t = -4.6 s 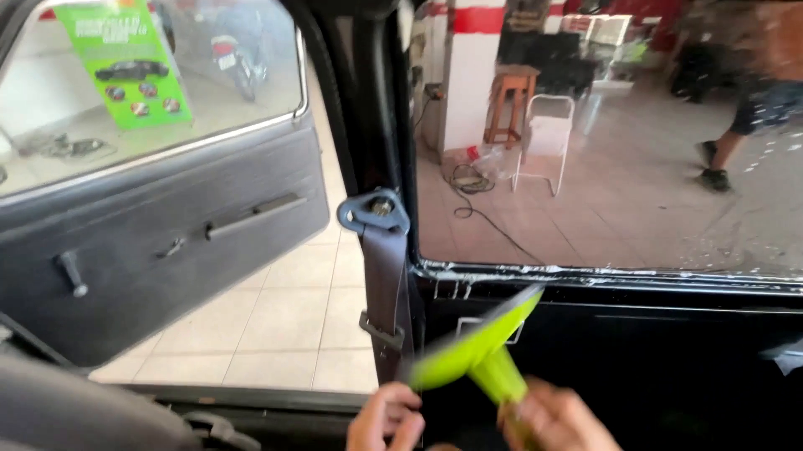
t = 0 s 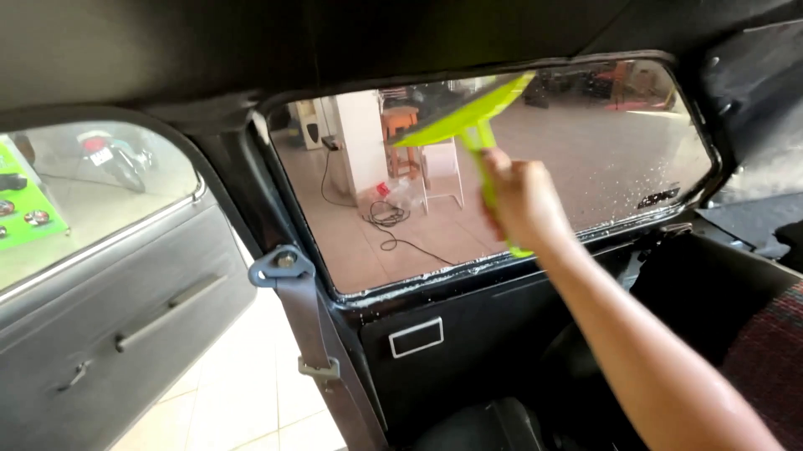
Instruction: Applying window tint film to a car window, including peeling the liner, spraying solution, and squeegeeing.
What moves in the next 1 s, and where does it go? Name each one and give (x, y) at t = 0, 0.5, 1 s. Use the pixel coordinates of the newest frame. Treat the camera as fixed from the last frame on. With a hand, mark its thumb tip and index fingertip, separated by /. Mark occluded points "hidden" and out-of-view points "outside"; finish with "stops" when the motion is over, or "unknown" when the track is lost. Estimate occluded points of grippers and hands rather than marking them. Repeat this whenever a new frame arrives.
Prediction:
lime green squeegee: (477, 135) (441, 176) (467, 127)
right hand: (485, 152)/(484, 213) (447, 213)/(434, 225) (479, 163)/(465, 185)

